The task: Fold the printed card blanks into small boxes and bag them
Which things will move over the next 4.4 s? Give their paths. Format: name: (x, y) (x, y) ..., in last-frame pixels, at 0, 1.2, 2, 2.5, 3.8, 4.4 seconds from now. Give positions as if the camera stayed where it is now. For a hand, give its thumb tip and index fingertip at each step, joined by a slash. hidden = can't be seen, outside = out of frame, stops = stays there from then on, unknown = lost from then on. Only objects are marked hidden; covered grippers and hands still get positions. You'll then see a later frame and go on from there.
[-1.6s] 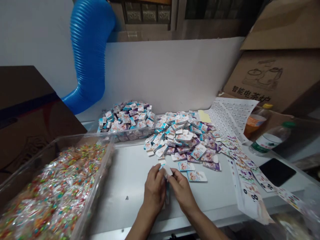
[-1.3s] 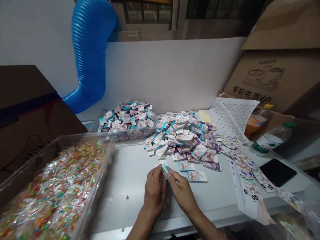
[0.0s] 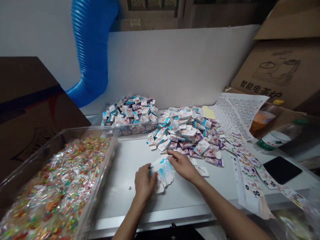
small printed card box: hidden (169, 172) (170, 166) (167, 165) hidden hidden
small printed card box: hidden hidden hidden hidden (158, 166) (166, 171)
stack of flat card blanks: (163, 173) (157, 171) stops
left hand: (155, 172)/(152, 166) (163, 180)/(172, 167) (166, 174)/(168, 164) (166, 174)/(165, 161) (152, 169)/(155, 165) (159, 176)/(165, 167)
right hand: (169, 158)/(166, 152) (172, 172)/(170, 174) (169, 168)/(165, 161) (170, 171)/(165, 161) (165, 167)/(160, 158) (167, 172)/(165, 173)

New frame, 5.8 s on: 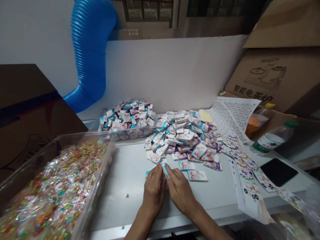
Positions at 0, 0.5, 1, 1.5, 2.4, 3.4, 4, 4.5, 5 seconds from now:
small printed card box: hidden hidden (154, 171) (160, 174) (165, 172) (166, 170) (164, 170) (168, 145) hidden
stack of flat card blanks: (150, 176) (150, 176) (162, 180) (163, 184) (163, 184) (163, 184) (163, 184) (163, 184) (161, 180)
left hand: (162, 179)/(164, 166) (160, 178)/(155, 164) (154, 180)/(149, 166) (159, 177)/(156, 161) (161, 182)/(164, 166) (163, 178)/(164, 170) (162, 180)/(160, 166) (157, 181)/(146, 165) (151, 176)/(152, 169)
right hand: (168, 176)/(163, 164) (170, 160)/(166, 153) (165, 166)/(161, 160) (165, 172)/(163, 177) (168, 172)/(163, 164) (167, 174)/(161, 168) (166, 181)/(161, 166) (175, 150)/(173, 142) (166, 173)/(163, 164)

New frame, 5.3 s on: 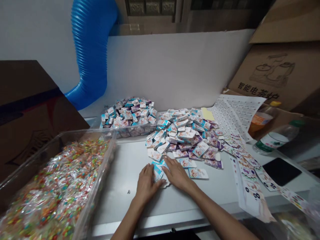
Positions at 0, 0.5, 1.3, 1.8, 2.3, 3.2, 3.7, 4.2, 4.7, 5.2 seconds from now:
small printed card box: (158, 172) (160, 174) (165, 177) (166, 170) (166, 171) (166, 172) (182, 111) hidden hidden hidden
small printed card box: hidden hidden hidden hidden hidden hidden (159, 177) (161, 177) (166, 177) (168, 176)
stack of flat card blanks: (162, 177) (168, 189) stops
left hand: (161, 181)/(155, 168) (164, 185)/(160, 167) (163, 185)/(165, 169) (165, 180)/(164, 164) (164, 181)/(165, 168) (165, 183)/(166, 168) (160, 181)/(153, 168) (162, 181)/(161, 169) (160, 183)/(164, 167) (163, 184)/(167, 170)
right hand: (164, 170)/(164, 160) (167, 170)/(165, 163) (168, 175)/(167, 177) (170, 171)/(164, 167) (168, 173)/(163, 166) (170, 184)/(164, 171) (179, 146)/(177, 139) (170, 175)/(161, 166) (168, 175)/(169, 180) (172, 174)/(166, 174)

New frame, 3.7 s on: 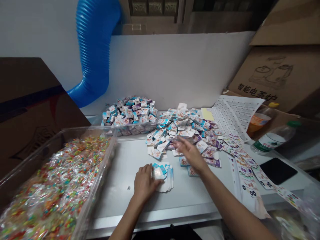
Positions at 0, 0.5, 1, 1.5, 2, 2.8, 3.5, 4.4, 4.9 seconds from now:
small printed card box: (158, 173) (161, 172) (165, 172) (167, 171) (166, 164) (165, 167) hidden hidden hidden
stack of flat card blanks: (165, 179) (165, 179) (165, 179) (165, 179) (165, 179) (165, 179) (163, 176) (153, 169) (153, 169)
left hand: (159, 176)/(152, 164) (161, 175)/(160, 165) (160, 178)/(164, 163) (162, 179)/(166, 165) (165, 172)/(165, 161) (164, 175)/(164, 162) (159, 172)/(149, 158) (161, 176)/(165, 161) (164, 178)/(169, 169)
right hand: (178, 143)/(177, 136) (169, 170)/(161, 162) (167, 170)/(168, 175) (171, 170)/(165, 169) (170, 167)/(165, 164) (169, 176)/(164, 163) (184, 137)/(184, 129) (168, 168)/(167, 172) (172, 170)/(168, 171)

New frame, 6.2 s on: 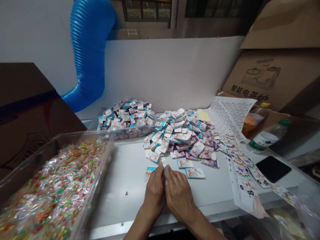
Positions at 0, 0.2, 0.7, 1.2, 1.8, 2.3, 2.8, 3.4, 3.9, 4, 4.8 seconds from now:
small printed card box: hidden hidden (152, 174) (157, 170) (165, 177) (165, 169) (166, 172) (169, 173) hidden hidden hidden
stack of flat card blanks: (150, 173) (150, 173) (162, 181) (156, 173) (156, 173) (156, 173) (156, 173) (156, 173) (163, 181) (164, 182) (151, 174)
white and blue card box: (195, 173) (195, 173) (195, 173) (195, 173) (195, 173) (195, 173) (195, 173) (195, 173) (197, 167) (197, 165) (194, 160)
left hand: (164, 180)/(162, 166) (164, 183)/(162, 166) (153, 179)/(148, 167) (155, 178)/(157, 166) (160, 187)/(165, 173) (164, 179)/(163, 166) (164, 181)/(165, 167) (164, 183)/(162, 167) (163, 186)/(157, 170) (162, 186)/(158, 171) (160, 179)/(153, 164)
right hand: (168, 182)/(163, 167) (168, 183)/(162, 169) (168, 165)/(164, 161) (165, 174)/(158, 172) (168, 177)/(163, 176) (169, 173)/(164, 164) (170, 172)/(165, 165) (171, 168)/(168, 159) (170, 165)/(165, 157) (171, 162)/(166, 155) (159, 169)/(162, 175)

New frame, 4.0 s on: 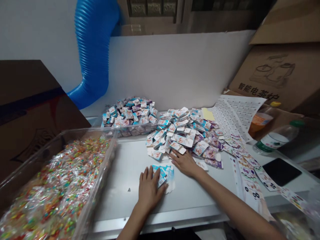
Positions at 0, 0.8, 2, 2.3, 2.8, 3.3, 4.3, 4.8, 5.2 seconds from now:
small printed card box: (161, 176) (160, 171) (169, 170) (167, 171) (166, 170) (167, 171) hidden hidden hidden
small printed card box: hidden hidden hidden hidden hidden hidden (154, 172) (158, 172) (165, 169)
stack of flat card blanks: (166, 180) (154, 172) (154, 172) (154, 172) (154, 172) (154, 172) (164, 179) (163, 181) (168, 184)
left hand: (165, 184)/(160, 169) (162, 176)/(156, 162) (165, 179)/(168, 168) (166, 180)/(165, 165) (164, 181)/(165, 167) (167, 181)/(166, 164) (156, 176)/(150, 167) (159, 180)/(152, 167) (163, 179)/(161, 162)
right hand: (173, 160)/(169, 153) (162, 167)/(164, 173) (169, 171)/(165, 167) (171, 169)/(166, 163) (170, 181)/(167, 167) (170, 178)/(166, 164) (186, 151)/(186, 144) (166, 175)/(163, 169) (165, 167)/(162, 171)

